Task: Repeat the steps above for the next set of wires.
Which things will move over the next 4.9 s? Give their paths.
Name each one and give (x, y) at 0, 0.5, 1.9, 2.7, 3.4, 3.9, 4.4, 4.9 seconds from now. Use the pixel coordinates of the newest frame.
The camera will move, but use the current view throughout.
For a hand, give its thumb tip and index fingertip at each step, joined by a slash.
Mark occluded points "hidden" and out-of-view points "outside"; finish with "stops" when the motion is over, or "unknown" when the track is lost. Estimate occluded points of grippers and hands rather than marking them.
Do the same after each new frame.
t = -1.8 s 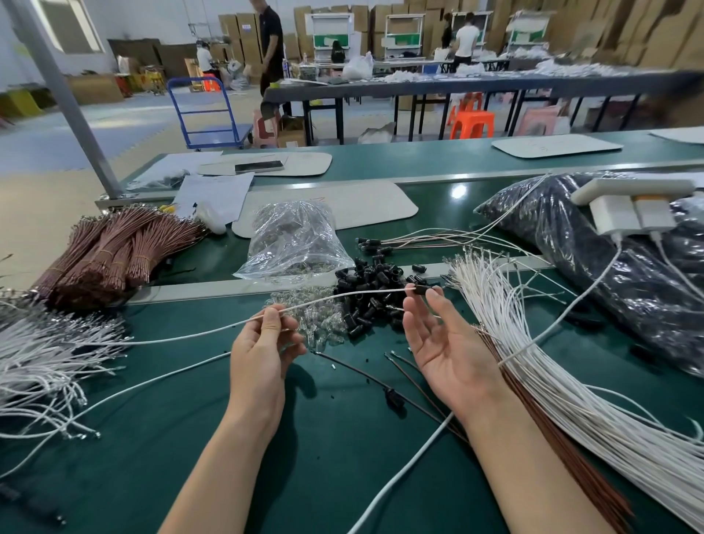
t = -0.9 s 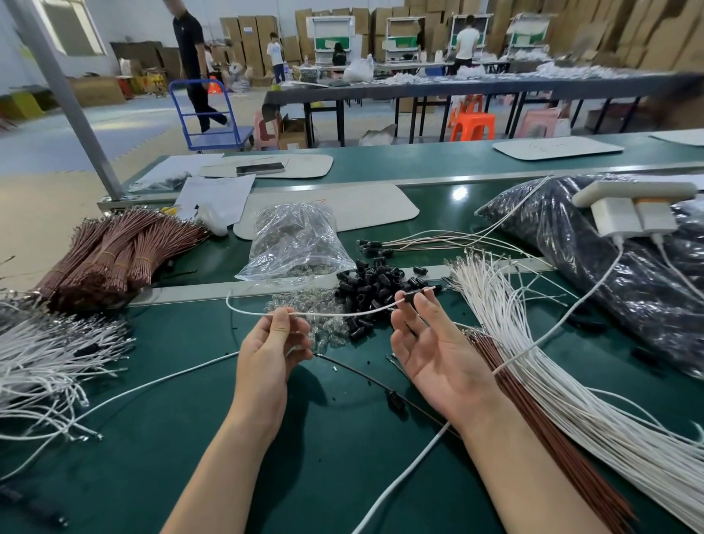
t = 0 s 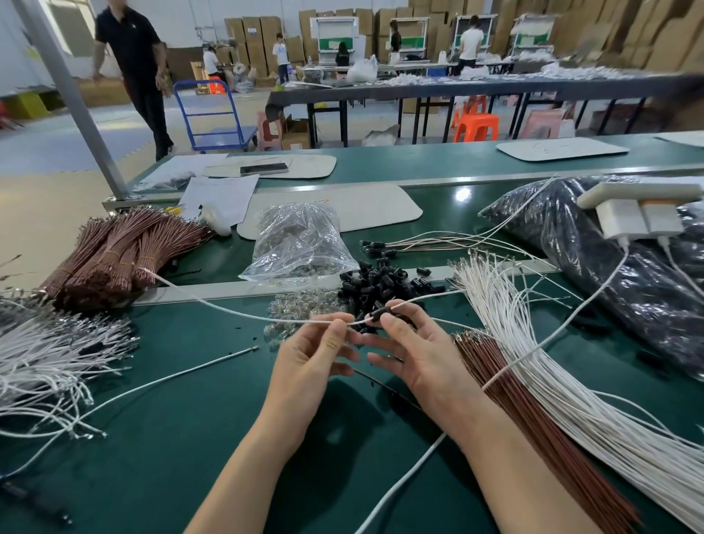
white wire: (308, 322) (326, 298) (437, 308) (513, 302) (520, 318) (526, 314) (506, 313) (504, 312)
black socket housing: (380, 314) (401, 299) (371, 318) (432, 296) (436, 300) (443, 295) (423, 305) (422, 302)
brown wire: (398, 394) (398, 394) (398, 394) (398, 394) (408, 402) (319, 315) (337, 321) (336, 321)
left hand: (340, 323)/(354, 319) (297, 306)/(307, 309) (347, 326)/(357, 322) (316, 326)/(328, 324) (356, 368)/(366, 371) (314, 318)/(323, 320) (330, 326)/(339, 328) (329, 328)/(337, 331)
right hand: (382, 319)/(384, 305) (402, 308)/(406, 295) (377, 322)/(375, 303) (442, 296)/(443, 285) (445, 301)/(445, 284) (454, 291)/(444, 280) (436, 295)/(424, 298) (435, 296)/(424, 288)

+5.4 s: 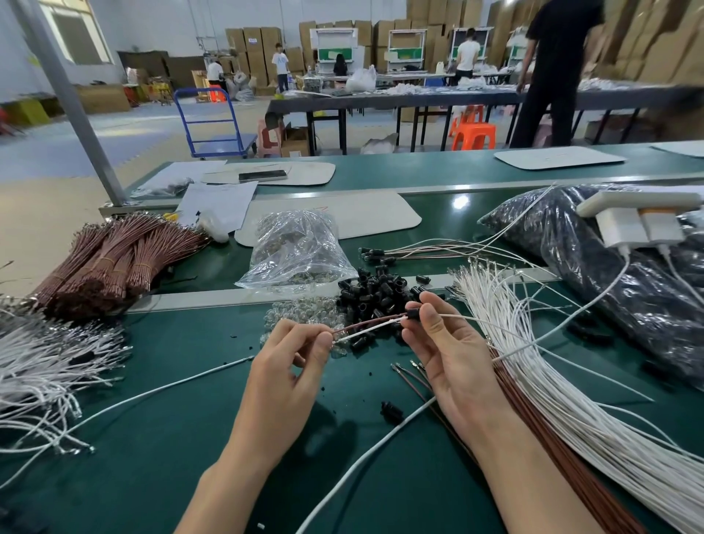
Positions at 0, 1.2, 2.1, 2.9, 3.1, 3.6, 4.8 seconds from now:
white wire: (500, 328) (473, 337) (505, 343) (492, 337) stops
black socket housing: (414, 314) (373, 334) (386, 332) (375, 341) (373, 343) (370, 345) (388, 343)
brown wire: (332, 333) (354, 337) (416, 326) (429, 316) (431, 316) (429, 318) (435, 323)
left hand: (328, 337)/(338, 340) (342, 349)/(347, 342) (342, 350)/(346, 349) (343, 344)/(348, 355) (341, 340)/(346, 355) (348, 347)/(353, 364) (353, 352)/(359, 357)
right hand: (424, 310)/(417, 296) (385, 326)/(375, 314) (397, 321)/(384, 312) (384, 329)/(369, 321) (382, 331)/(367, 322) (380, 332)/(364, 324) (363, 355)/(362, 337)

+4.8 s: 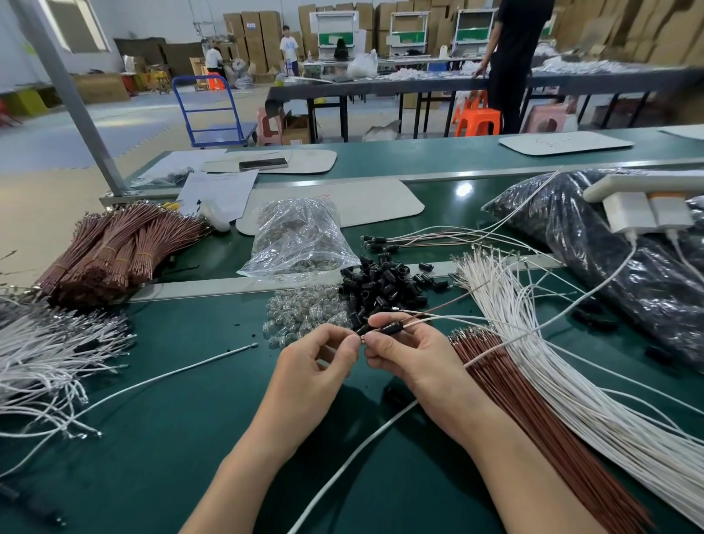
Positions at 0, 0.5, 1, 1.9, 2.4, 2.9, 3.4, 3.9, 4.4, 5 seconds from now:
black socket housing: (391, 328) (388, 331) (405, 321) (404, 320) (406, 322) (404, 323) (402, 323) (401, 327) (405, 325) (398, 329)
small clear plastic insert: hidden hidden (310, 341) (364, 325) (365, 327) (366, 328) (364, 328) (364, 334) (368, 333) (363, 342)
left hand: (356, 338)/(362, 343) (354, 344)/(359, 350) (321, 342)/(319, 332) (355, 331)/(359, 328) (359, 334)/(361, 324) (362, 335)/(365, 324) (358, 336)/(366, 322) (342, 347)/(358, 330) (369, 344)/(369, 319) (364, 349)/(359, 341)
right hand: (366, 340)/(365, 323) (359, 341)/(360, 323) (376, 329)/(378, 314) (382, 326)/(385, 310) (380, 328)/(386, 317) (379, 328)/(385, 315) (377, 331)/(380, 319) (375, 333)/(380, 322) (377, 332)/(383, 322) (369, 337)/(371, 326)

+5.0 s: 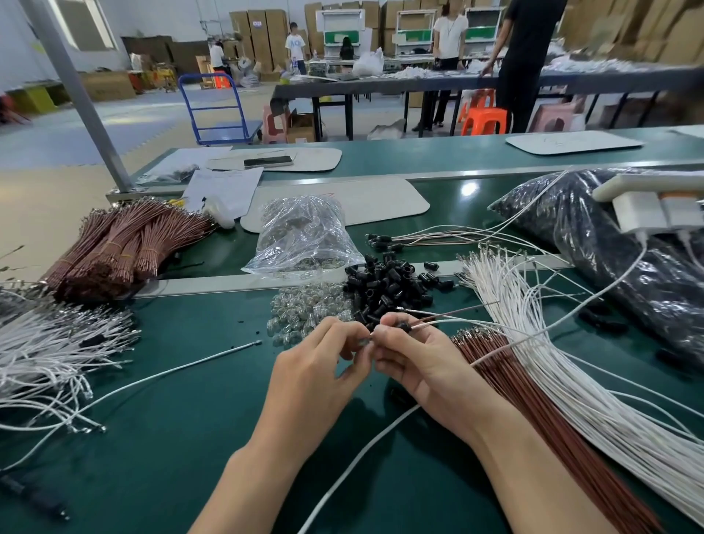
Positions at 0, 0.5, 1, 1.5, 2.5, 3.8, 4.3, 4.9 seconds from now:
white wire: (512, 330) (510, 330) (500, 320) (501, 322) (475, 327) (471, 324) (457, 293) (505, 223)
black socket housing: (404, 327) (402, 329) (384, 316) (372, 328) (343, 334) (331, 339) (287, 301) (390, 236)
brown wire: (440, 315) (439, 316) (421, 304) (420, 309) (426, 323) (415, 326) (379, 291) (450, 228)
small clear plastic insert: (368, 340) (368, 342) (351, 332) (359, 332) hidden hidden hidden hidden
left hand: (369, 347)/(364, 339) (369, 349)/(366, 341) (359, 336)/(354, 333) (367, 342)/(363, 335) (363, 332)/(348, 336) (343, 333)/(341, 355) (281, 296)/(297, 299) (395, 217)/(386, 219)
right hand: (374, 335)/(376, 324) (372, 336)/(376, 318) (393, 306)/(382, 321) (379, 319)/(372, 334) (370, 326)/(366, 328) (372, 324)/(359, 329) (430, 277)/(416, 274) (473, 204)/(475, 215)

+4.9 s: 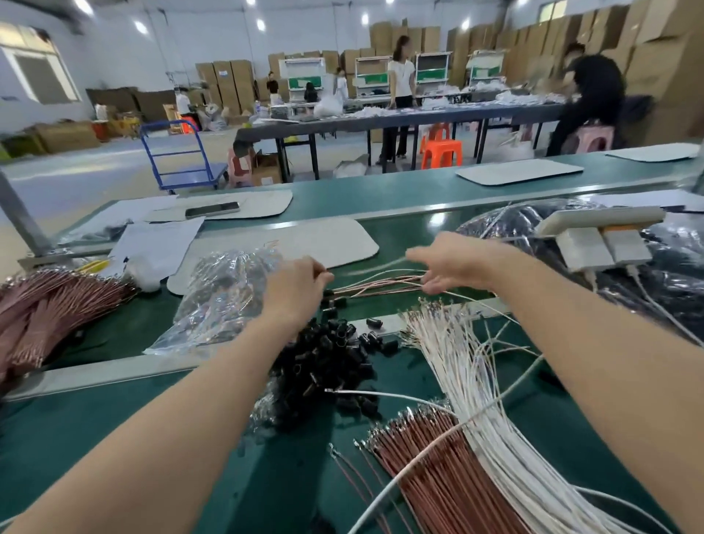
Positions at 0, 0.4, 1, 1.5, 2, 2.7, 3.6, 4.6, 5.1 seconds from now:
white wire: (451, 268) (452, 276) (449, 283) stops
black socket housing: (327, 293) (325, 277) hidden hidden hidden hidden hidden hidden hidden
white wire: (440, 407) (440, 407) (404, 357) (293, 282) (188, 418) (161, 424) (163, 421) (173, 425) (175, 428)
black socket housing: hidden hidden hidden hidden hidden (348, 398) (323, 377) (314, 393) (321, 389)
left hand: (329, 271)/(321, 273) (338, 270)/(331, 267) (372, 345)/(361, 339) outside (198, 433)/(230, 424) (161, 415)/(181, 408) (158, 424)/(182, 412) (173, 428)/(199, 414) (184, 433)/(209, 417)
right hand: (409, 255)/(415, 264) (408, 271)/(409, 260) (394, 323)/(392, 293) (343, 343)/(326, 355) (251, 453)/(255, 422) (332, 397)/(340, 376) (330, 390)/(332, 365) (299, 401)/(299, 375) (306, 400)/(309, 370)

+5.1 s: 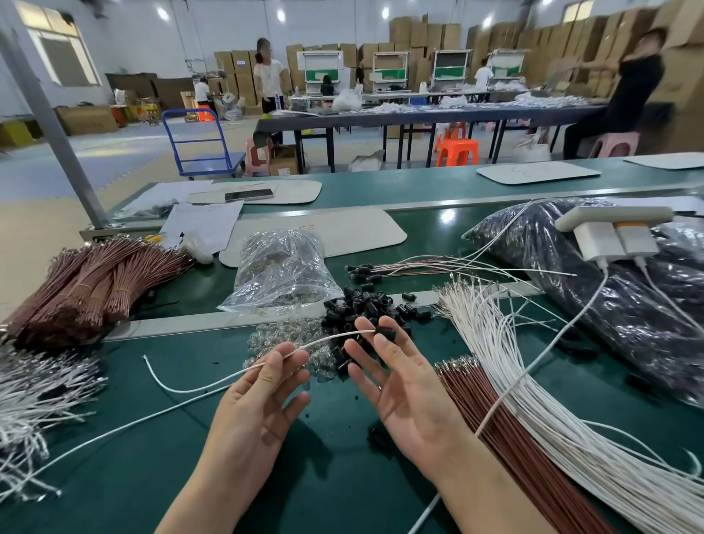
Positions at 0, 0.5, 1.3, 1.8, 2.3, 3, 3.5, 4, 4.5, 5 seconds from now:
white wire: (251, 367) (250, 367) (308, 358) (330, 357) (334, 361) (500, 320) (501, 327) (495, 327) (455, 328) (447, 331)
black socket housing: (384, 333) (371, 339) (359, 347) (353, 355) (358, 348) (455, 307) (443, 311) (443, 312) (407, 327) (405, 332)
brown wire: hidden hidden hidden hidden hidden (445, 445) (454, 472) (304, 333) (299, 358) (302, 369)
left hand: (278, 359)/(297, 348) (275, 357)/(292, 350) (289, 361)/(298, 358) (299, 368)/(307, 357) (319, 379)/(337, 355) (338, 401)/(347, 381) (408, 443)/(423, 444) (272, 346)/(275, 347) (286, 383)/(284, 380) (294, 388)/(294, 389)
right hand: (374, 339)/(373, 319) (360, 348)/(353, 326) (348, 355)/(341, 338) (345, 363)/(335, 341) (350, 354)/(338, 338) (444, 314)/(450, 294) (431, 318)/(435, 294) (448, 309)/(431, 296) (422, 312)/(392, 317) (423, 313)/(389, 323)

